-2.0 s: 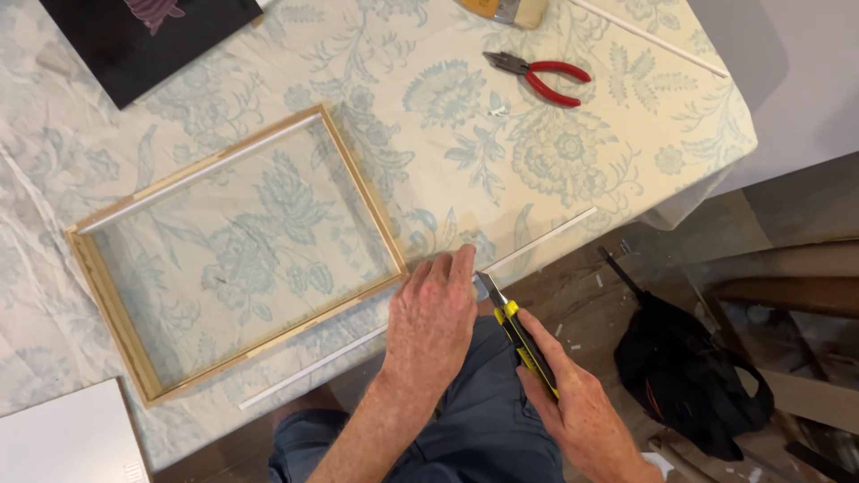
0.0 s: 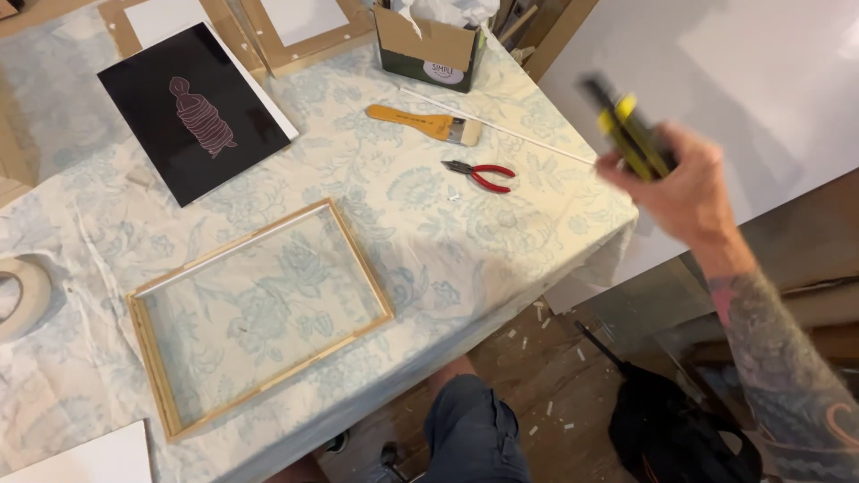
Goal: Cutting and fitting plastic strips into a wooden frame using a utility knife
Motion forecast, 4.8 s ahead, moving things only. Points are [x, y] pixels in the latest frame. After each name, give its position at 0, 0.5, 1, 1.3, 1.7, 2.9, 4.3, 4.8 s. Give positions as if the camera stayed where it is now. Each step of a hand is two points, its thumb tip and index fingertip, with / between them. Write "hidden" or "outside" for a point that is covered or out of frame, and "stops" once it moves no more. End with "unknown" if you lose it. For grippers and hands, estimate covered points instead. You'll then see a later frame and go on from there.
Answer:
yellow and black utility knife: [631, 131] [597, 117] [469, 205] [536, 150] [544, 172] [517, 188] stops
long white plastic strip: hidden hidden hidden outside [420, 401] [324, 382] [283, 388] [283, 388]
short white plastic strip offcut: [469, 236] [469, 236] [469, 236] [469, 236] [469, 236] [476, 244] outside outside
right hand: [605, 171]/[627, 142] [567, 158]/[586, 125] [474, 234]/[478, 209] [534, 169]/[538, 148] [543, 183]/[549, 166] [496, 242]/[497, 233] unknown

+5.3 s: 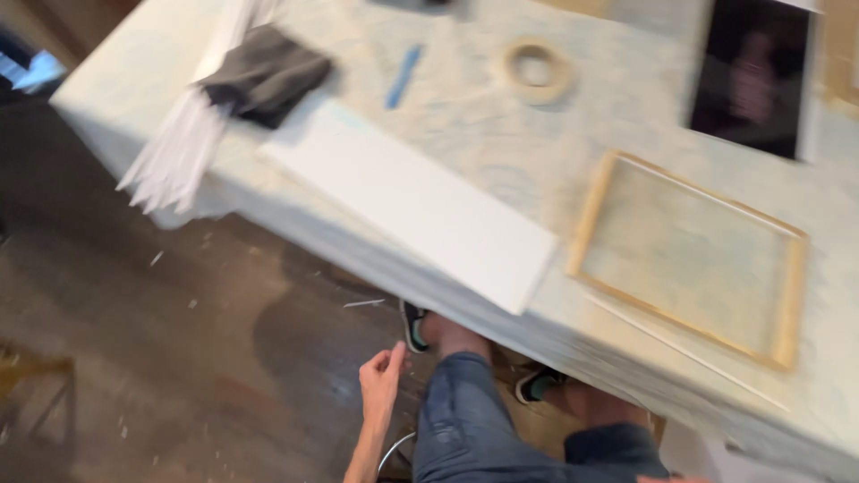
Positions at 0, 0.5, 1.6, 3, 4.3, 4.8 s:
long white plastic strip: [687, 354] [687, 354] [694, 323] [687, 327] [672, 333] [674, 332]
left hand: [401, 345]/[410, 361] [602, 330]/[605, 325] [653, 293]/[670, 281] [648, 293]/[655, 291] [613, 297]/[624, 302] [599, 299]/[622, 299]
right hand: outside/[677, 472] [799, 396]/[795, 381] [819, 353]/[811, 334] [824, 376]/[832, 381] [818, 392]/[803, 378] [825, 390]/[808, 381]

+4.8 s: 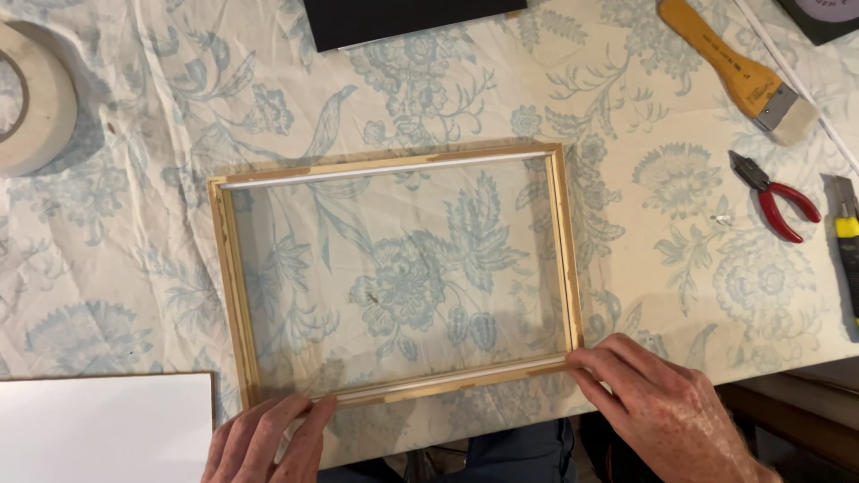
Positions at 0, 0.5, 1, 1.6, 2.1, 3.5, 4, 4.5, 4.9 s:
yellow and black utility knife: [850, 244] [850, 244] [850, 244] [850, 244] [850, 244] [850, 244] [850, 244] [649, 328] outside
long white plastic strip: [419, 382] [417, 382] [420, 379] [421, 380] [423, 380] [430, 408] stops
left hand: [299, 416]/[329, 396] [308, 410]/[323, 395] [337, 407]/[341, 398] [352, 408]/[365, 395] [359, 404]/[369, 396] [327, 459]/[333, 449] outside outside outside
right hand: [595, 372]/[578, 365] [593, 369]/[579, 366] [573, 368]/[561, 355] [567, 363]/[567, 355] [588, 345]/[582, 350] [586, 404]/[574, 391] [825, 259]/[848, 239] [627, 281]/[629, 360] outside/[304, 447]

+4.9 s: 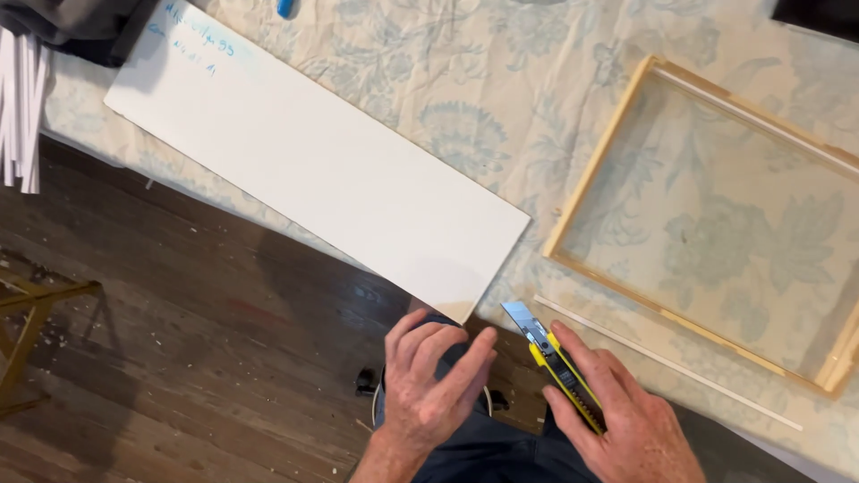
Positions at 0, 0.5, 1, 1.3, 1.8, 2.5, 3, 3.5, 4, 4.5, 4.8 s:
yellow and black utility knife: [558, 369] [503, 323] [484, 315] [480, 314] [481, 315] [475, 315] [476, 316] stops
left hand: [494, 351]/[493, 332] [488, 330]/[489, 309] [484, 328]/[482, 308] [482, 327]/[480, 307] [481, 330]/[479, 310] [479, 331]/[477, 311] [475, 332]/[477, 311] [472, 323]/[464, 296] [470, 325]/[471, 301] [463, 324]/[461, 311] [463, 318]/[463, 302]
right hand: [552, 396]/[554, 324] [531, 381]/[527, 313] [513, 371]/[509, 305] [511, 370]/[506, 306] [511, 372]/[504, 308] [508, 368]/[499, 306] [509, 368]/[498, 310] [504, 367]/[496, 307] [508, 366]/[499, 306] [513, 370]/[505, 305] [509, 372]/[499, 312]

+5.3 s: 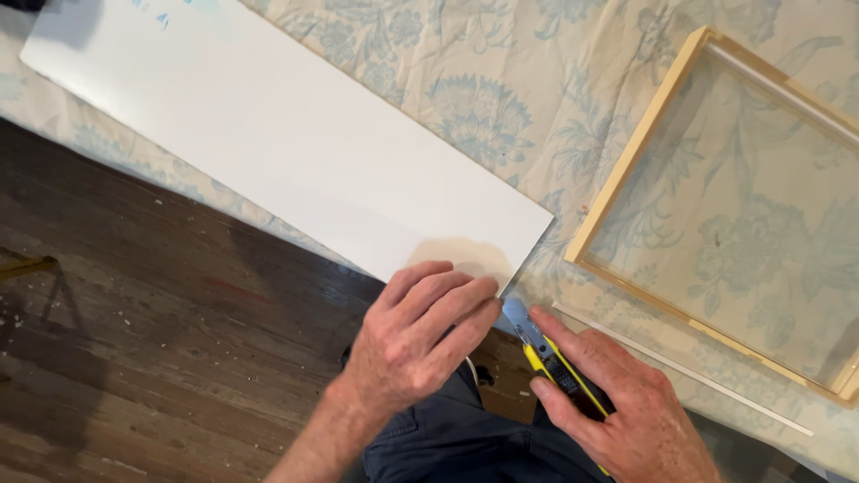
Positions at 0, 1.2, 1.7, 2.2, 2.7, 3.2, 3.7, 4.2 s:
left hand: [490, 311]/[494, 307] [485, 333]/[481, 310] [488, 336]/[486, 305] stops

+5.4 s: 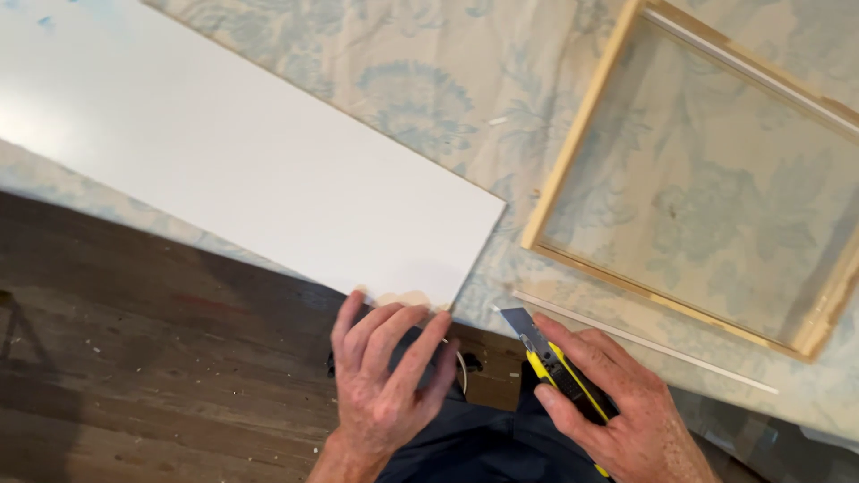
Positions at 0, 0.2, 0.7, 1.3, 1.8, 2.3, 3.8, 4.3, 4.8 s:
yellow and black utility knife: [562, 376] [615, 393] [647, 381] [646, 371] [654, 376] [650, 377] [649, 375] [649, 374] [667, 380]
left hand: [455, 337]/[448, 318] [494, 361]/[491, 343] [552, 352]/[560, 322] [551, 348]/[566, 325] [557, 349]/[570, 327] [567, 347]/[576, 326] [579, 356]/[573, 315] [578, 352]/[576, 312] [578, 362]/[576, 310]
right hand: [545, 388]/[536, 319] [596, 406]/[590, 334] [629, 399]/[611, 324] [631, 390]/[610, 322] [634, 396]/[613, 325] [634, 397]/[610, 325] [634, 395]/[609, 323] [634, 397]/[610, 321] [649, 399]/[628, 324]

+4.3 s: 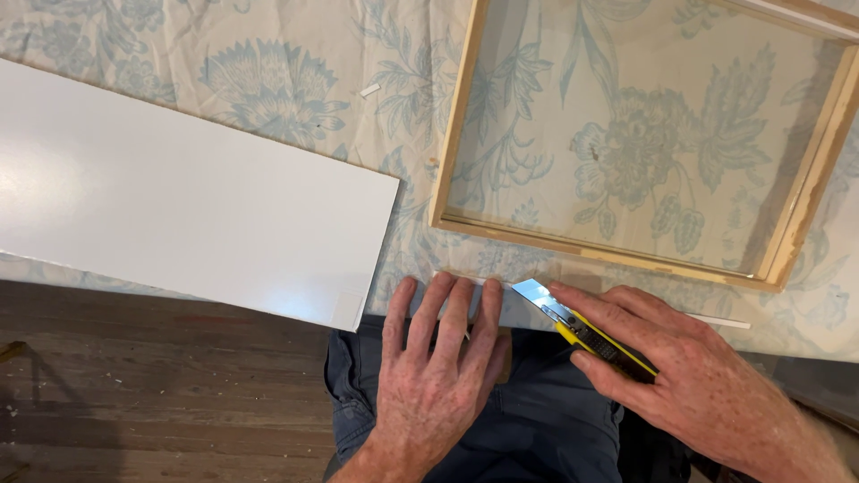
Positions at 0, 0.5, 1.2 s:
yellow and black utility knife: [592, 338] [614, 340] [575, 353]
right hand: [581, 364]/[545, 288] [598, 363]/[568, 287] [561, 371]/[537, 292]

